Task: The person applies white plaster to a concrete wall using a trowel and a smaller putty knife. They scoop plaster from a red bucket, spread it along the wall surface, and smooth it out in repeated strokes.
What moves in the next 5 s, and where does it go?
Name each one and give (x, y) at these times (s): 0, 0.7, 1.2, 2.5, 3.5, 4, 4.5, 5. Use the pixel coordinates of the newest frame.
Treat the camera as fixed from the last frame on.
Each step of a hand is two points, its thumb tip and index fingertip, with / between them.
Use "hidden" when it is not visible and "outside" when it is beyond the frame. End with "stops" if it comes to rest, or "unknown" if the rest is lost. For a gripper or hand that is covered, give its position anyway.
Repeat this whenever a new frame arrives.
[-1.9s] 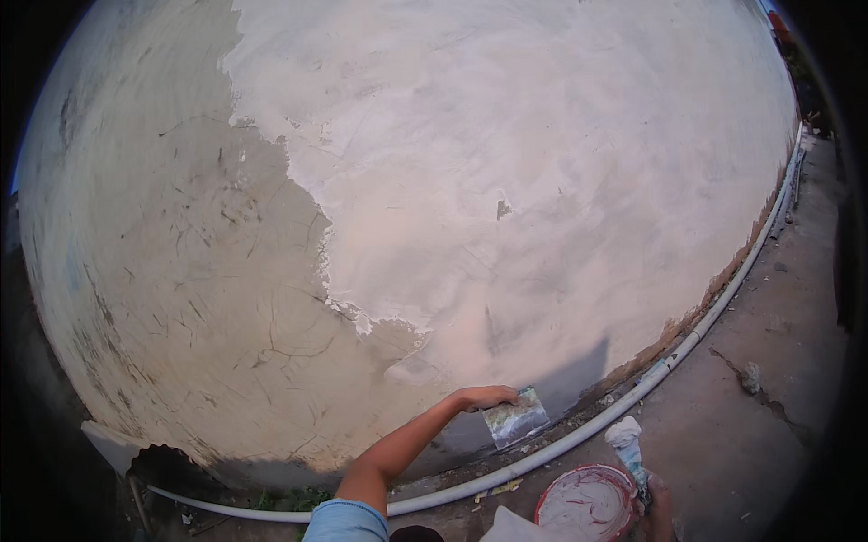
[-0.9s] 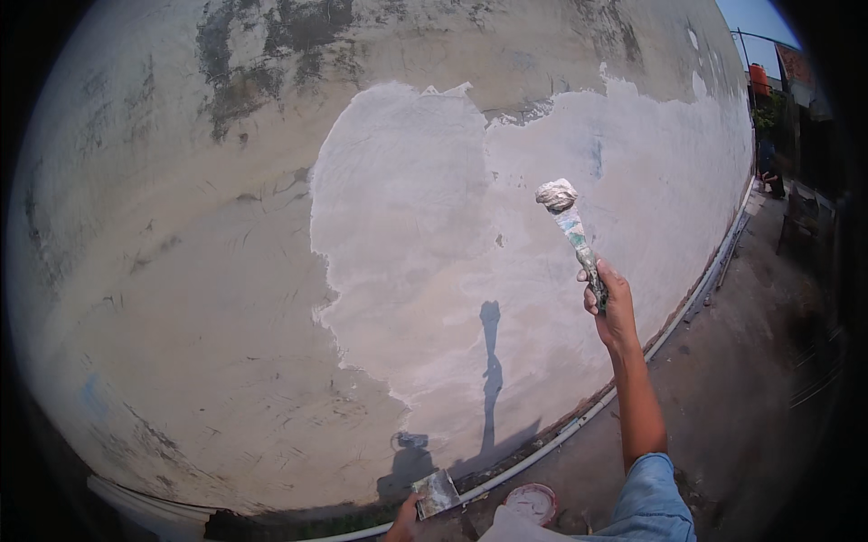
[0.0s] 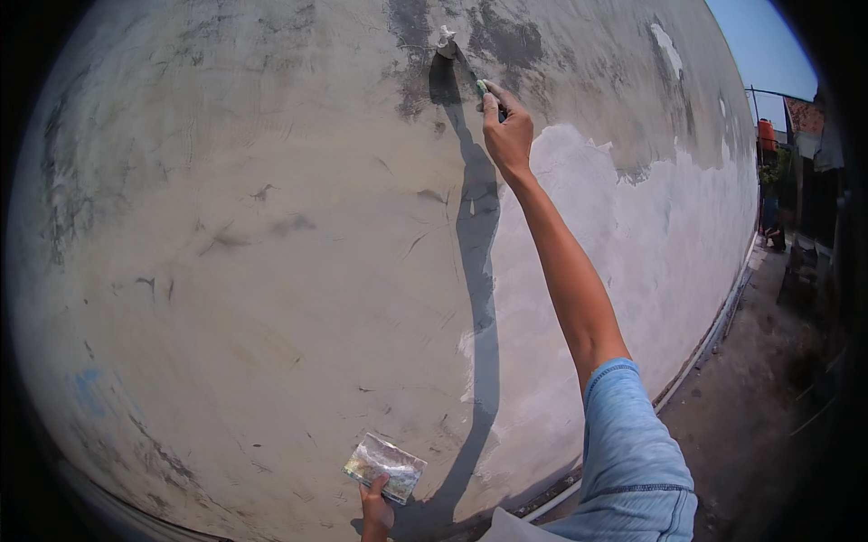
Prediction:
narrow putty knife with green and blue handle: (473, 77) (498, 104) (473, 150) (468, 510) (270, 317) (278, 328) (257, 390) (264, 406)
wide rectangular metal trowel: (385, 467) (413, 482) (437, 456) (469, 475) (444, 57) (385, 201) (513, 46) (388, 78)
left hand: (381, 476)/(373, 465) (412, 488)/(411, 478) (430, 462)/(435, 453) (469, 496)/(463, 491) (301, 336)/(288, 335) (303, 334)/(284, 332) (285, 398)/(267, 398) (287, 412)/(268, 407)
right hand: (489, 100)/(487, 86) (499, 132)/(503, 113) (475, 195)/(480, 169) (481, 488)/(473, 485) (460, 51)/(446, 30) (403, 216)/(373, 193) (520, 45)/(514, 32) (410, 95)/(397, 78)

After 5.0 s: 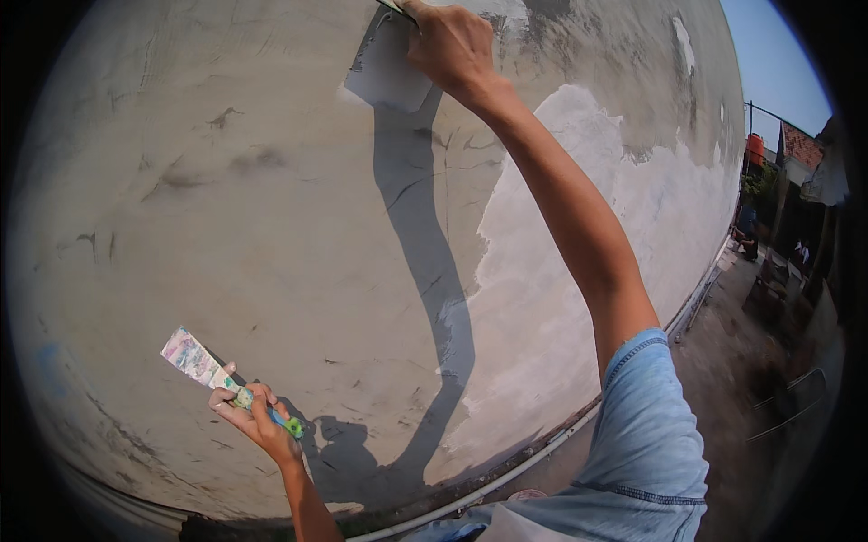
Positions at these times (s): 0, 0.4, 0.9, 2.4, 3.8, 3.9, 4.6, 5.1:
narrow putty knife with green and blue handle: (226, 385) (234, 379) (231, 387) (233, 397) (233, 401) (230, 399) (240, 401) (231, 409)
wide rectangular metal trowel: (397, 9) outside (414, 68) outside (436, 56) (402, 127) (397, 286) (485, 208)
left hand: (253, 390)/(231, 386) (264, 394)/(240, 390) (263, 404)/(236, 398) (257, 407)/(236, 398) (256, 412)/(236, 395) (254, 412)/(232, 393) (261, 417)/(244, 405) (251, 421)/(233, 410)
right hand: (421, 32)/(408, 11) (548, 1)/outside (451, 76)/(426, 44) (447, 13)/outside (463, 82)/(434, 46) (431, 142)/(397, 119) (417, 315)/(391, 274) (482, 232)/(483, 213)

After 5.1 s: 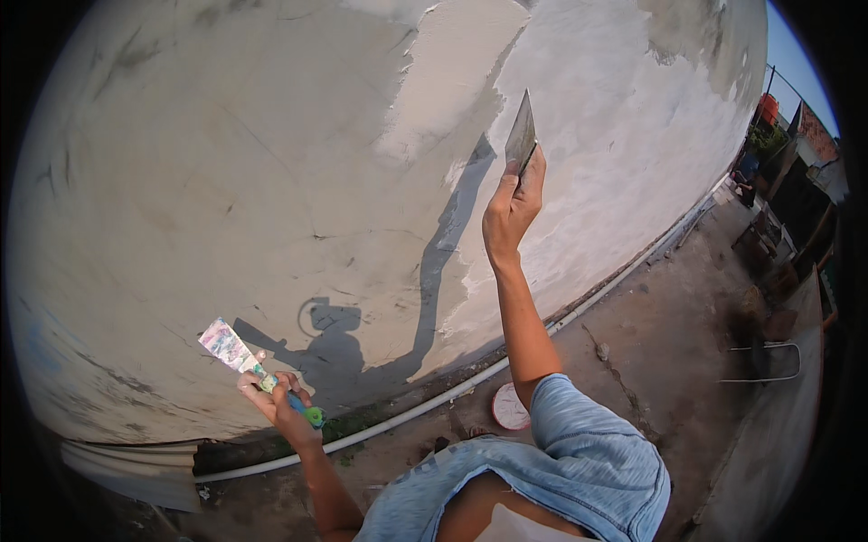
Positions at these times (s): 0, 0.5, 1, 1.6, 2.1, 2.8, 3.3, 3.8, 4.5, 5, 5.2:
narrow putty knife with green and blue handle: (256, 370) (286, 337) (300, 355) (446, 328) (441, 375) (440, 382) (427, 384) (417, 384) (402, 377) (428, 264) (446, 213)
wide rectangular metal trowel: (521, 138) (324, 319) (379, 352) (347, 374) (349, 366) (350, 375) (345, 373) (346, 371) (363, 373) stops
left hand: (279, 377)/(258, 369) (345, 367)/(339, 357) (327, 367)/(324, 344) (310, 378)/(319, 362) (328, 376)/(323, 356) (329, 384)/(325, 366) (329, 383)/(325, 366) (334, 377)/(336, 366) (348, 376)/(352, 365) (335, 374)/(335, 362) (336, 378)/(336, 367)
right hand: (515, 165)/(516, 141) (346, 326)/(340, 315) (348, 393)/(336, 371) (471, 355)/(462, 337) (471, 390)/(459, 376) (471, 397)/(455, 385) (454, 401)/(441, 388) (445, 404)/(432, 390) (424, 397)/(413, 382) (445, 301)/(443, 271) (460, 257)/(464, 221)

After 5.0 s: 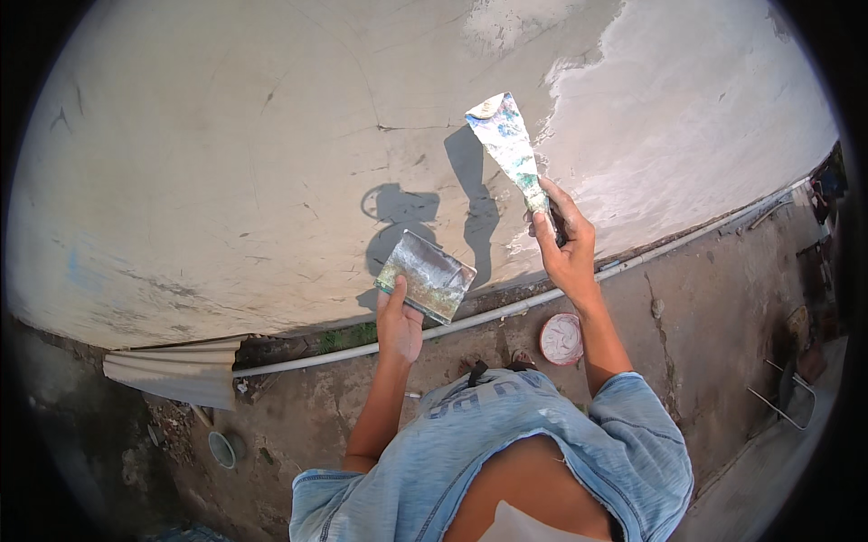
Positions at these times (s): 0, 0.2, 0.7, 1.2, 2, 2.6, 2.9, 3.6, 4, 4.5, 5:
narrow putty knife with green and blue handle: (522, 168) (553, 113) (515, 106) (518, 241) (495, 332) (463, 339) (405, 326) (406, 314) (422, 323) stops
wide rectangular metal trowel: (427, 276) (426, 282) (434, 294) (445, 295) (509, 301) (706, 86) hidden (467, 101) (651, 49) (573, 66) (438, 117)
left hand: (398, 277)/(399, 263) (398, 281)/(400, 268) (407, 294)/(410, 281) (414, 279)/(431, 268) (488, 324)/(497, 311) (466, 329)/(466, 317) (405, 315)/(407, 309) (413, 310)/(416, 306) (427, 317)/(432, 315) stops
right hand: (535, 214)/(538, 178) (562, 166)/(572, 126) (505, 154)/(520, 119) (529, 269)/(524, 244) (530, 334)/(529, 317) (706, 107)/(708, 91) unknown

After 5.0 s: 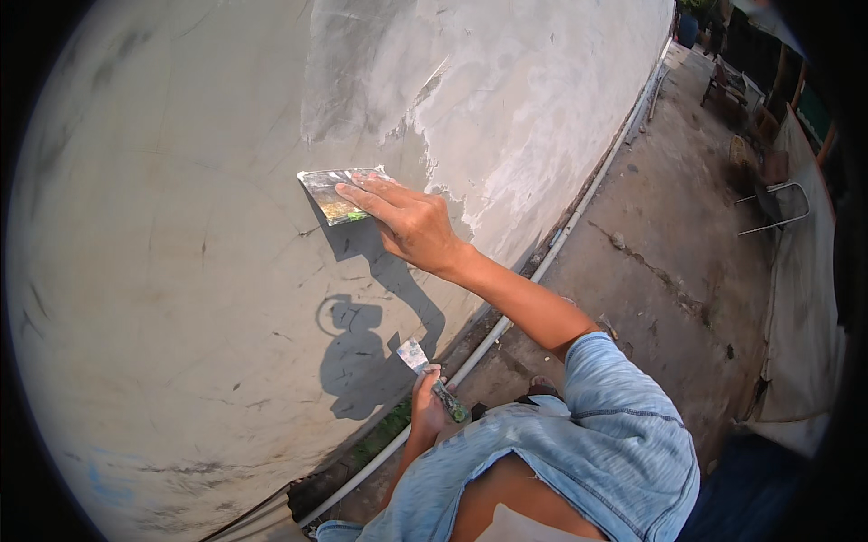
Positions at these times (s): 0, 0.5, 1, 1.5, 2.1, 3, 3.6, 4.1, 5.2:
narrow putty knife with green and blue handle: (431, 378) (429, 383) (435, 379) (429, 376) (417, 373) (427, 369) (452, 344) (472, 308) (487, 293)
wide rectangular metal trowel: (347, 194) (404, 121) (499, 51) (472, 104) (502, 72) outside (330, 15) outside outside
left hand: (434, 370)/(437, 367) (433, 376)/(436, 373) (438, 372)/(441, 370) (435, 372)/(438, 368) (423, 369)/(424, 367) (433, 364)/(433, 361) (457, 338)/(457, 337) (479, 301)/(479, 302) (494, 287)/(494, 286)
right hand: (384, 207)/(342, 185) (405, 157)/(405, 114) (508, 69)/(504, 52) (474, 129)/(469, 107) (512, 78)/(505, 63) outside (385, 8)/outside outside outside

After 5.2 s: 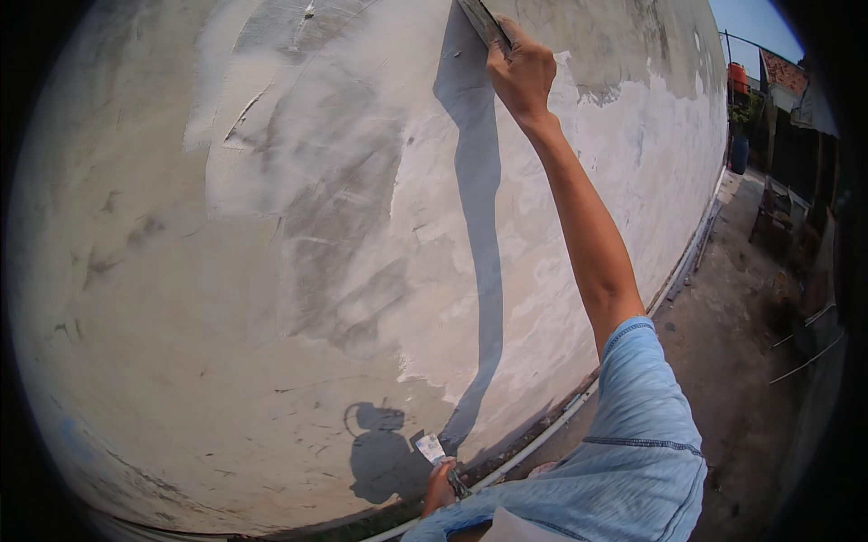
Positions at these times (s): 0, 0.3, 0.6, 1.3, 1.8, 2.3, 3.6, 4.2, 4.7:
narrow putty knife with green and blue handle: (442, 463) (450, 452) (458, 453) (451, 465) (452, 459) (438, 468) (426, 475) (398, 495) (391, 504)
wide rectangular metal trowel: (483, 22) (388, 115) outside outside outside hidden outside (163, 274) (191, 281)
left hand: (450, 460)/(452, 459) (460, 450)/(462, 450) (467, 453)/(469, 453) (461, 463)/(463, 463) (463, 457)/(464, 456) (452, 461)/(454, 461) (437, 471)/(440, 472) (406, 495)/(410, 495) (399, 504)/(403, 504)
right hand: (492, 32)/(489, 17) (428, 134)/(412, 108) outside outside outside outside outside (185, 279)/(156, 272) (220, 299)/(183, 287)

